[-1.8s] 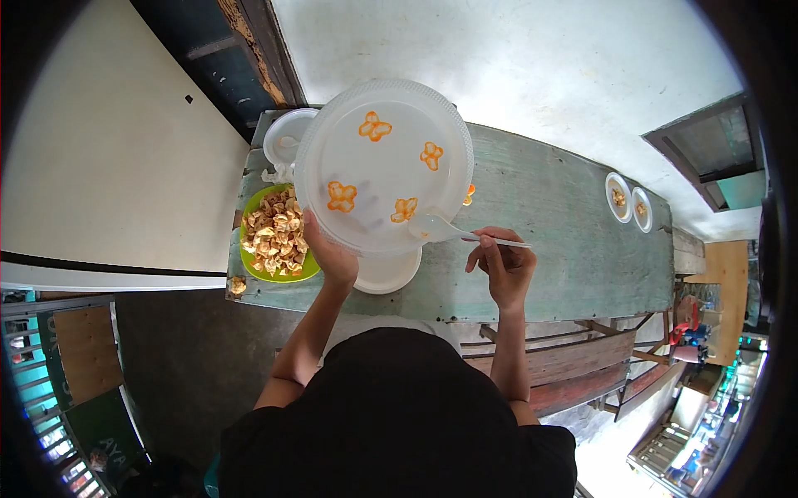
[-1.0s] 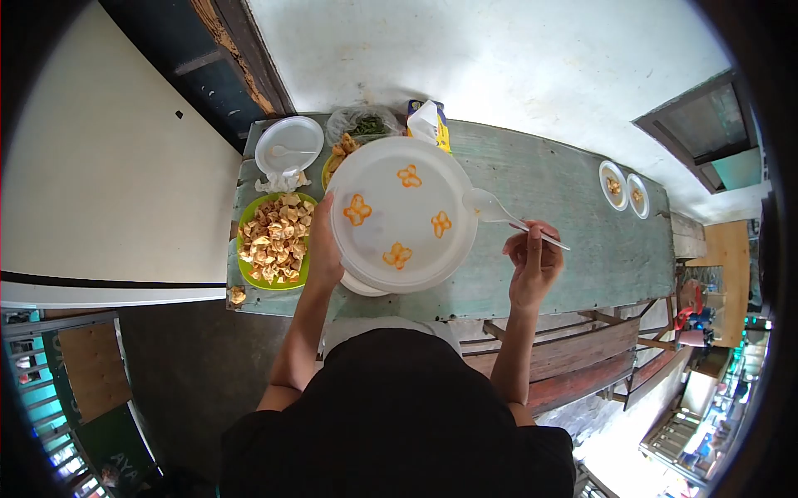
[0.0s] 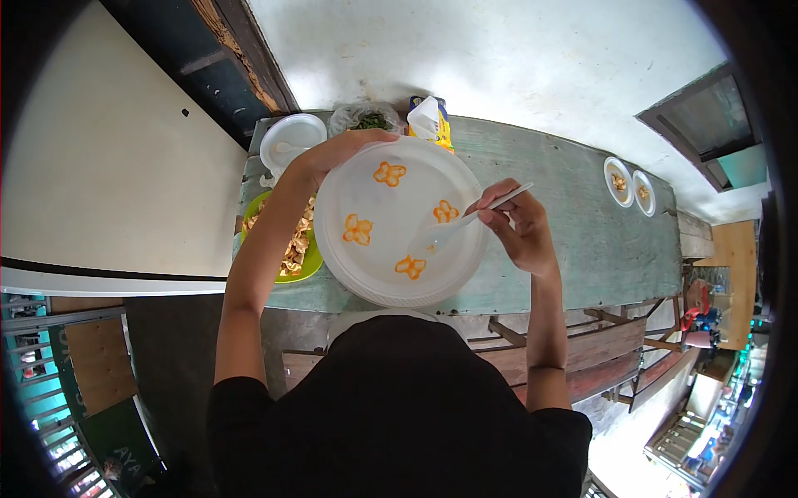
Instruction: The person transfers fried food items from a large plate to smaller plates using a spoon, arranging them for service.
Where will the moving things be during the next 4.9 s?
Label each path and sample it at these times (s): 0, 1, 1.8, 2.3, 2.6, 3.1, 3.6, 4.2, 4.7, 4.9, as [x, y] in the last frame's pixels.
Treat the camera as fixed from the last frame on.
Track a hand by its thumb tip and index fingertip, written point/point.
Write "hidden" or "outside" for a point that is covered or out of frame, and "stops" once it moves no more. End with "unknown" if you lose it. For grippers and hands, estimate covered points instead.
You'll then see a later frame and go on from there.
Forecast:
white plate with orange sauce flowers: [401, 222] [394, 221] [382, 204] [383, 202] [383, 179] [383, 179] [382, 180] [370, 176] [369, 221] [379, 224]
white plastic spoon: [459, 223] [440, 217] [454, 214] [455, 213] [477, 195] [467, 201] [462, 208] [495, 192] [447, 210] [439, 204]
left hand: [394, 133]/[406, 151] [389, 139]/[399, 155] [351, 126]/[373, 138] [350, 125]/[372, 138] [333, 116]/[357, 128] [333, 118]/[355, 132] [334, 118]/[355, 132] [303, 162]/[325, 161] [344, 264]/[333, 232] [355, 274]/[343, 243]
right hand: [482, 214]/[483, 208] [460, 210]/[461, 205] [475, 204]/[477, 199] [479, 202]/[481, 198] [499, 189]/[501, 185] [483, 194]/[482, 191] [477, 200]/[476, 199] [531, 201]/[514, 197] [485, 216]/[469, 210] [469, 207]/[450, 202]

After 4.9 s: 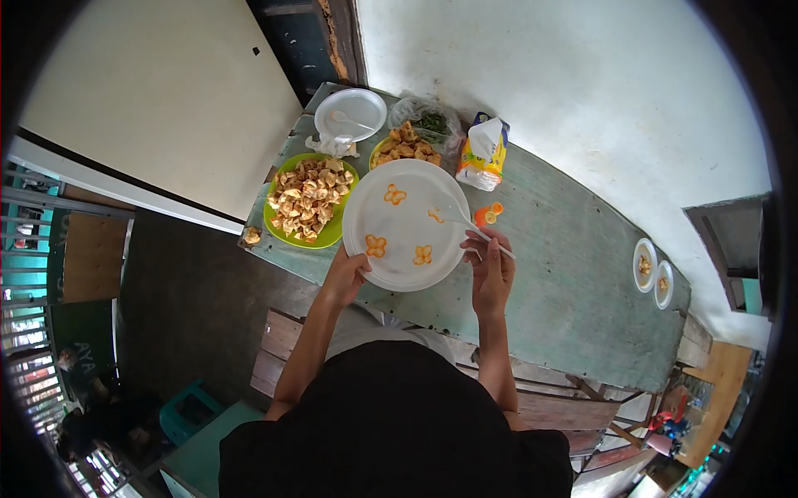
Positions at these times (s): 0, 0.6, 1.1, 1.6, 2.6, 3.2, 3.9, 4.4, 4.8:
white plate with orange sauce flowers: [407, 224] [392, 230] [349, 219] [334, 215] [330, 216] [339, 211] [329, 223] stops
white plastic spoon: [471, 227] [425, 229] [366, 216] [347, 214] [364, 204] [375, 200] [388, 197] [392, 196] [397, 195]
left hand: [367, 264]/[365, 229] [340, 231]/[356, 225] [299, 213]/[318, 209] [286, 206]/[307, 203] [284, 199]/[308, 198] [293, 195]/[316, 194] [303, 165]/[324, 177] stops
right hand: [499, 241]/[483, 228] [455, 239]/[441, 232] [393, 228]/[384, 223] [371, 228]/[363, 221] [387, 214]/[379, 208] [400, 212]/[391, 206] [417, 203]/[418, 200] stops

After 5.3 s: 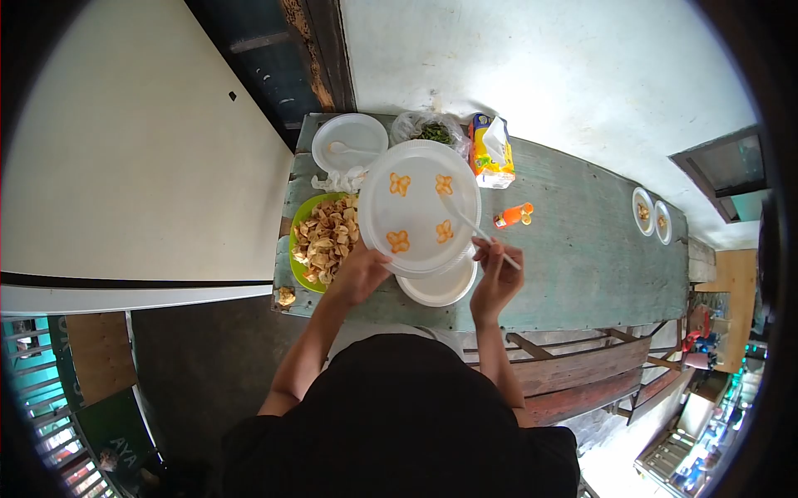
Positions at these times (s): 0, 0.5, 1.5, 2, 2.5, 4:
white plate with orange sauce flowers: [419, 208] [426, 210] [421, 209] [358, 217] [290, 247] [291, 295]
white plastic spoon: [471, 225] [421, 234] [433, 234] [494, 225] [434, 250] [386, 258]
left hand: [389, 261]/[391, 222] [405, 276]/[396, 240] [402, 276]/[395, 239] [310, 238]/[324, 222] [259, 272]/[271, 257] [249, 313]/[263, 296]
right hand: [496, 247]/[491, 245] [439, 262]/[442, 257] [455, 256]/[455, 250] [520, 246]/[514, 240] [456, 254]/[451, 249] [407, 258]/[400, 256]

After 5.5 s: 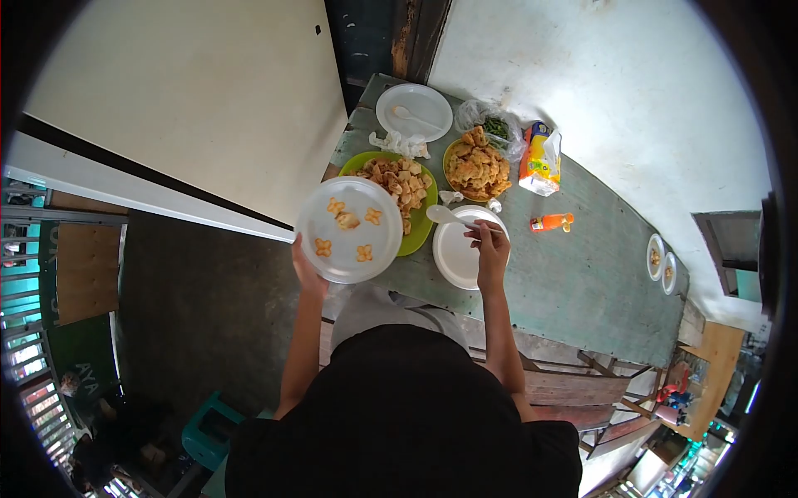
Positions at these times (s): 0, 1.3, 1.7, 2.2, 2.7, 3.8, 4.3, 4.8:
white plate with orange sauce flowers: [349, 229] [351, 215] [385, 210] [396, 209] [374, 209] [332, 210] [329, 212] [323, 214]
white plastic spoon: [460, 222] [454, 228] [438, 220] [435, 210] [473, 206] [434, 229] [427, 227] [425, 229]
fried food piece: [347, 220] [346, 207] [378, 205] [386, 204] [363, 204] [320, 208] [317, 211] [312, 213]
fried food piece: hidden [433, 219] [412, 209] [409, 198] [393, 198] [349, 194] [345, 194] [339, 196]
left hand: [300, 235]/[317, 222] [314, 240]/[324, 224] [367, 253]/[368, 230] [381, 254]/[382, 231] [362, 257]/[361, 231] [329, 255]/[326, 229] [332, 255]/[325, 230] [329, 258]/[323, 235]
right hand: [482, 225]/[474, 223] [478, 233]/[469, 230] [463, 221]/[453, 219] [454, 218]/[451, 211] [487, 217]/[483, 211] [455, 232]/[447, 230] [440, 228]/[435, 226] [443, 232]/[436, 229]

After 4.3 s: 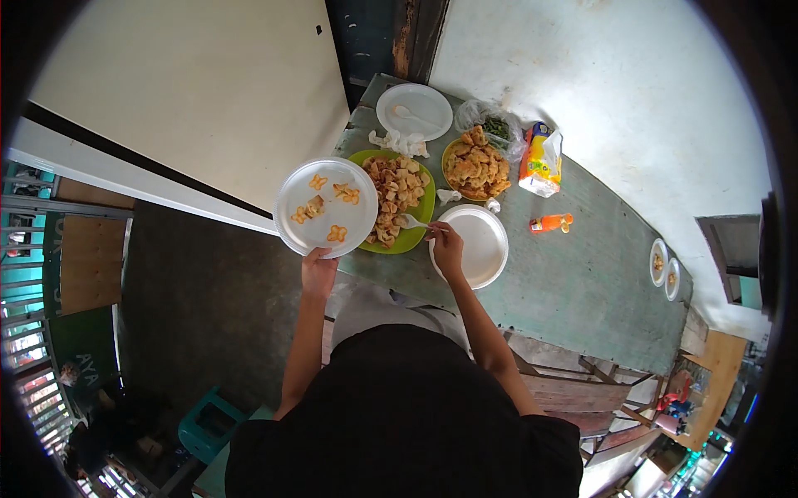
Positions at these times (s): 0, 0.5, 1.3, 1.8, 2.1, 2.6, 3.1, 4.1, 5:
white plate with orange sauce flowers: [325, 208] [320, 210] [364, 210] [374, 214] [380, 214] [385, 216] [389, 224] [390, 230] [343, 229]
fried food piece: [314, 207] [309, 209] [353, 208] [364, 210] [370, 210] [375, 212] [378, 216] [382, 226] [333, 228]
fried food piece: [342, 190] [336, 192] [383, 195] [399, 196] [405, 201] [400, 213] [395, 218] [397, 229] [346, 222]
fried food piece: hidden [401, 219] [392, 213] [380, 217] [386, 219] [390, 223] [392, 231] [394, 242] [349, 238]
left hand: [327, 251]/[322, 226] [324, 253]/[320, 231] [359, 255]/[354, 232] [364, 259]/[362, 236] [366, 258]/[364, 236] [368, 259]/[369, 240] [361, 242]/[370, 234] [355, 224]/[364, 221] unknown

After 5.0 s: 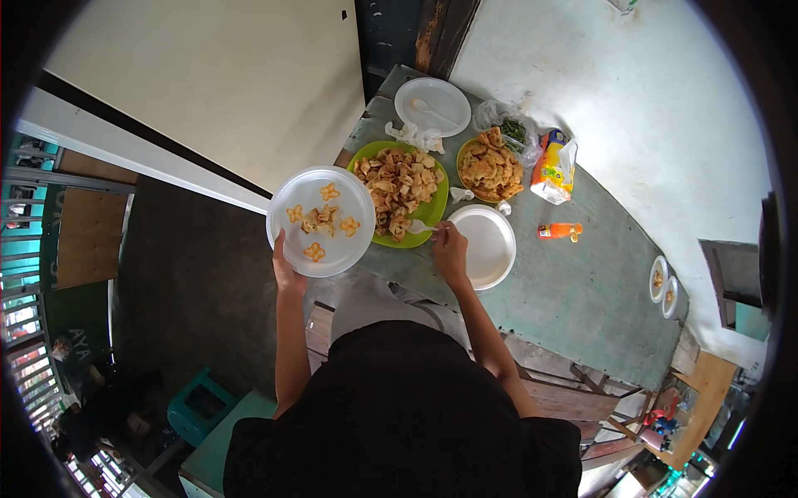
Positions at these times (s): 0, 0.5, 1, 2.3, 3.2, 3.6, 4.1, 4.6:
white plate with orange sauce flowers: [358, 221] [334, 219] [354, 215] [353, 210] [335, 213] [340, 215] [348, 217] [353, 217]
white plastic spoon: [430, 228] [433, 237] [451, 222] [460, 223] [432, 229] [419, 232] [433, 233] [436, 232]
fried food piece: [348, 219] [322, 218] [343, 214] [343, 210] [326, 214] [331, 216] [337, 218] [343, 217]
fried food piece: [363, 215] [341, 210] [362, 208] [363, 201] [344, 202] [350, 205] [357, 208] [362, 208]
fried food piece: [363, 230] [340, 226] [360, 223] [361, 217] [345, 216] [350, 219] [356, 223] [362, 223]
fried food piece: hidden [415, 231] [430, 212] [351, 206] [334, 208] [339, 210] [346, 214] [352, 214]
right hand: [440, 226]/[437, 226] [456, 238]/[447, 237] [483, 231]/[471, 227] [479, 226]/[473, 225] [445, 227]/[443, 228] [421, 248]/[421, 243] [448, 244]/[443, 238] [451, 243]/[444, 237]

